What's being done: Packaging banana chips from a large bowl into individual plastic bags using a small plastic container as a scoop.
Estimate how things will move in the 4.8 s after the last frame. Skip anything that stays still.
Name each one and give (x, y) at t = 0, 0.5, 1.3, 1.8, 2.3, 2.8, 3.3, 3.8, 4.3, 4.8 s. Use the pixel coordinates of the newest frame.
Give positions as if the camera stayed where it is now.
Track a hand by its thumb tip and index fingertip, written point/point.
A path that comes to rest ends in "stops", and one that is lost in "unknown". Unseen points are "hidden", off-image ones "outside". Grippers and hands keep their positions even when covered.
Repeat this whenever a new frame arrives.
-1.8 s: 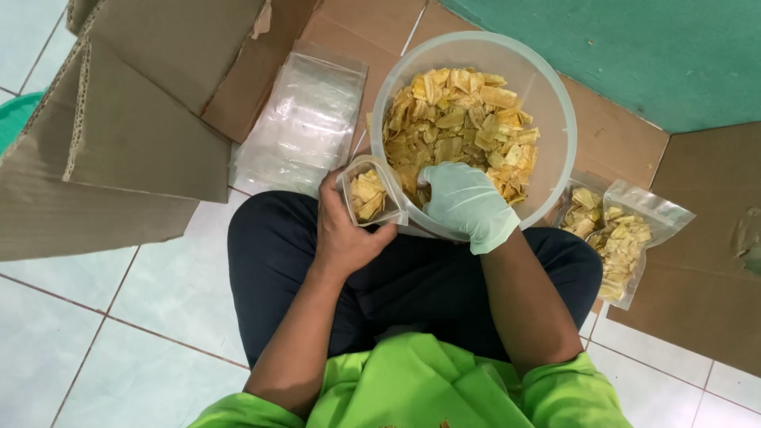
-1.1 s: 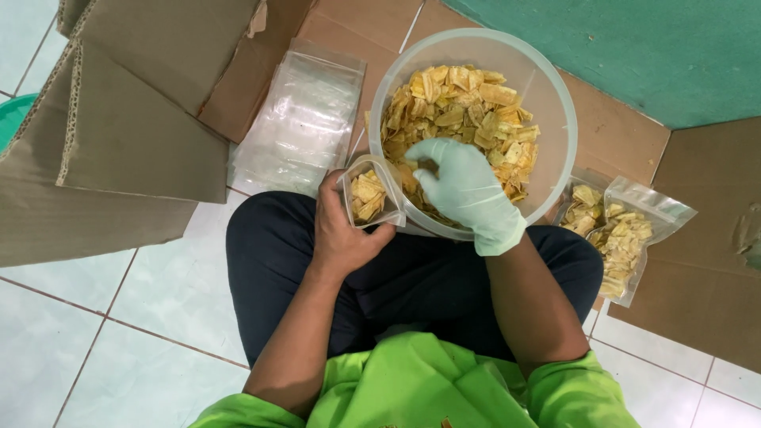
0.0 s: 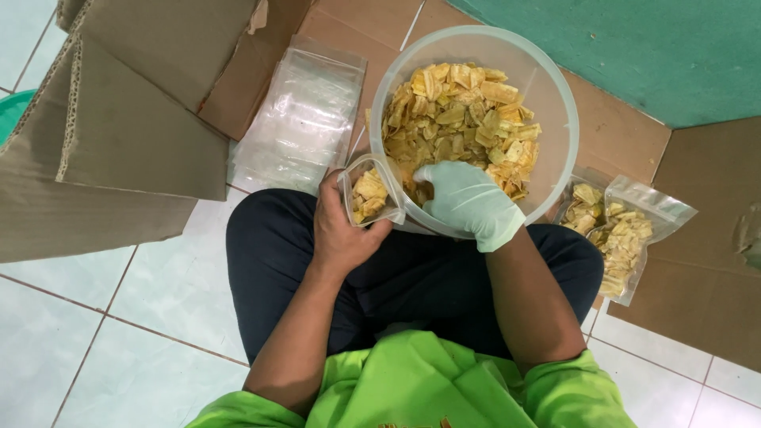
right hand: (425, 203)/(411, 181) (418, 194)/(407, 194) (407, 173)/(404, 165) (412, 171)/(402, 148) (425, 203)/(408, 183) (416, 198)/(400, 185) (417, 203)/(396, 184) (422, 205)/(407, 197) (423, 182)/(419, 183) (411, 191)/(408, 147)

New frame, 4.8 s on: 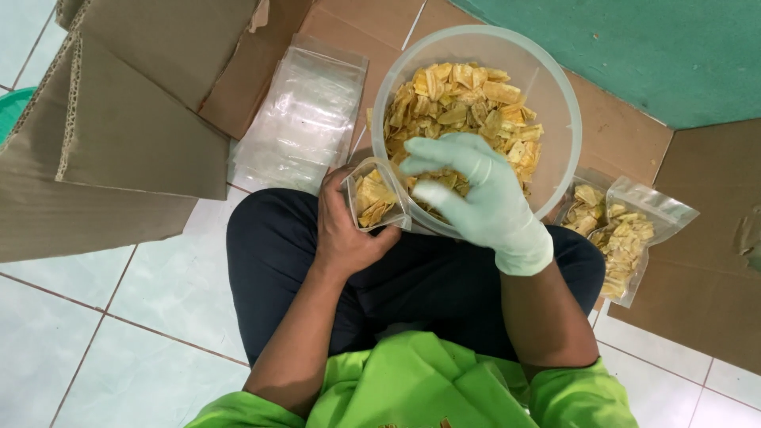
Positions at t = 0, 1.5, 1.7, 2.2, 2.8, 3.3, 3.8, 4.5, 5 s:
left hand: (399, 218)/(352, 171) (399, 217)/(354, 174) (399, 219)/(353, 173) (397, 219)/(352, 174) (395, 213)/(336, 150) (396, 216)/(321, 152) (394, 218)/(334, 164) (397, 217)/(340, 162) (393, 216)/(347, 173)
right hand: (412, 192)/(409, 148) (405, 196)/(398, 171) (420, 172)/(409, 148) (429, 203)/(422, 205) (415, 169)/(410, 171) (415, 166)/(411, 165) (407, 180)/(397, 177) (427, 211)/(415, 195) (425, 206)/(409, 192)

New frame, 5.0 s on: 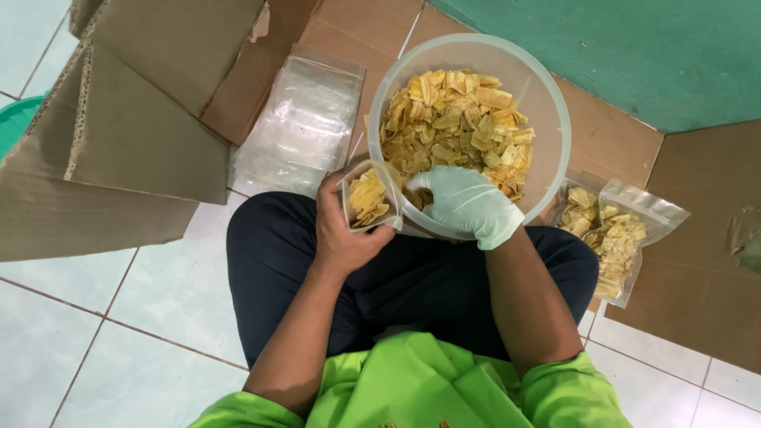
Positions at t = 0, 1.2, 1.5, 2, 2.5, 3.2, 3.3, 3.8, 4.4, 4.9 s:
right hand: (424, 208)/(408, 195) (416, 167)/(406, 139) (424, 205)/(413, 188) (428, 187)/(418, 183) (410, 182)/(412, 162) (427, 208)/(414, 187) (423, 212)/(415, 193) (427, 209)/(419, 177) (428, 212)/(424, 208) (424, 206)/(440, 138)

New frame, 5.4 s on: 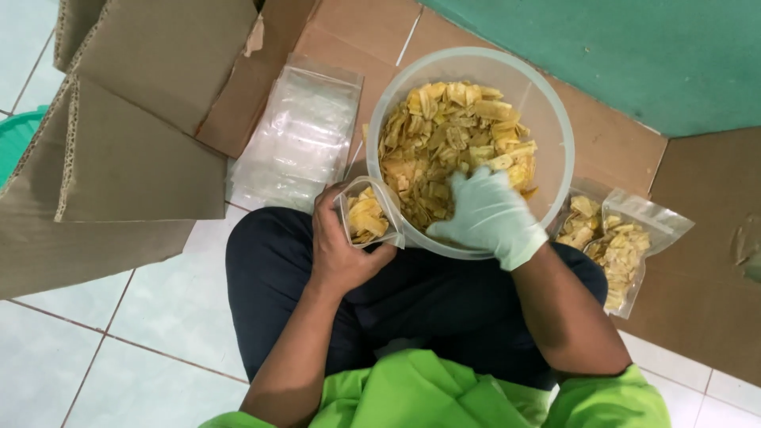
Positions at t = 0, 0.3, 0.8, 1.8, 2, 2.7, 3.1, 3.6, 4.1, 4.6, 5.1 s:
left hand: (395, 238)/(346, 190) (396, 238)/(347, 190) (395, 237)/(346, 189) (401, 240)/(347, 190) (398, 239)/(344, 190) (399, 240)/(333, 177) (399, 238)/(324, 178) (396, 237)/(336, 180) (394, 237)/(333, 179) (387, 237)/(337, 186) (389, 236)/(337, 187)
right hand: (427, 229)/(461, 180) (423, 222)/(408, 189) (427, 207)/(417, 193) (414, 185)/(401, 166) (417, 221)/(408, 186) (412, 184)/(393, 168) (406, 182)/(395, 169) (408, 196)/(403, 169) (420, 216)/(409, 190) (407, 183)/(397, 178) (403, 193)/(405, 166)

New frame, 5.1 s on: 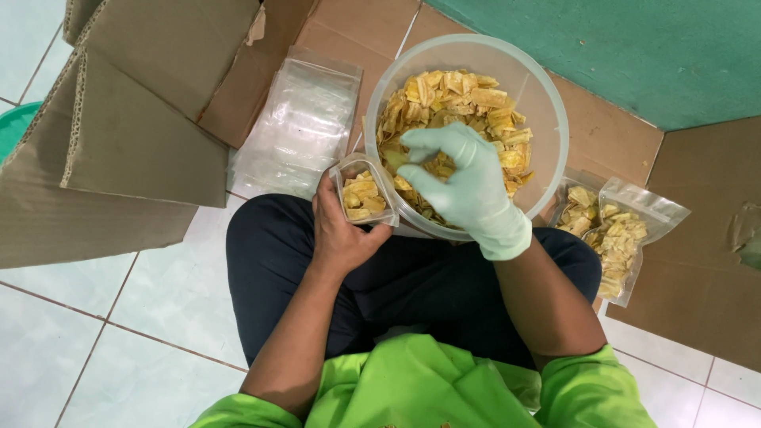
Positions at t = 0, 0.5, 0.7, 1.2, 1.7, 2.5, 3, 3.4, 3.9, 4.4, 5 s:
right hand: (403, 171)/(404, 142) (381, 199)/(378, 173) (374, 203)/(374, 174) (420, 201)/(405, 173) (410, 184)/(415, 184) (415, 157)/(409, 138) (386, 194)/(387, 168) (414, 192)/(396, 146) (411, 182)/(411, 181) (409, 166)/(402, 165) (387, 195)/(384, 174)

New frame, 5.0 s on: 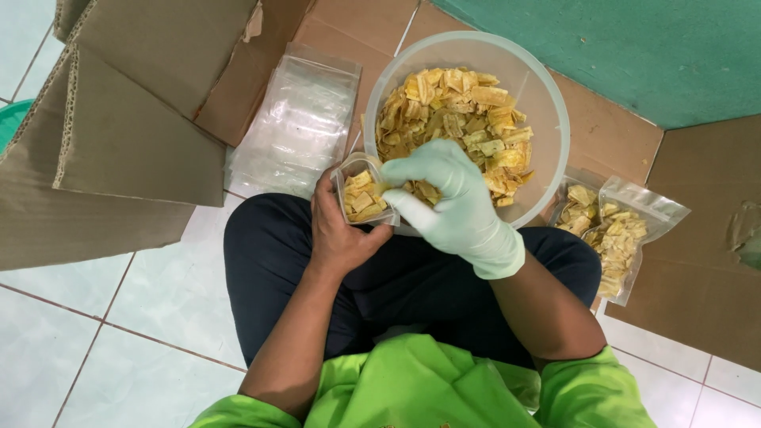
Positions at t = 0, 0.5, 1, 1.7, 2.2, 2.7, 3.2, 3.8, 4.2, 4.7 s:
right hand: (386, 193)/(383, 171) (413, 163)/(392, 138) (420, 195)/(414, 182) (415, 171)/(407, 170) (413, 153)/(408, 134) (379, 189)/(379, 164) (413, 196)/(407, 181) (416, 199)/(411, 185) (422, 202)/(412, 187) (416, 190)/(414, 181)

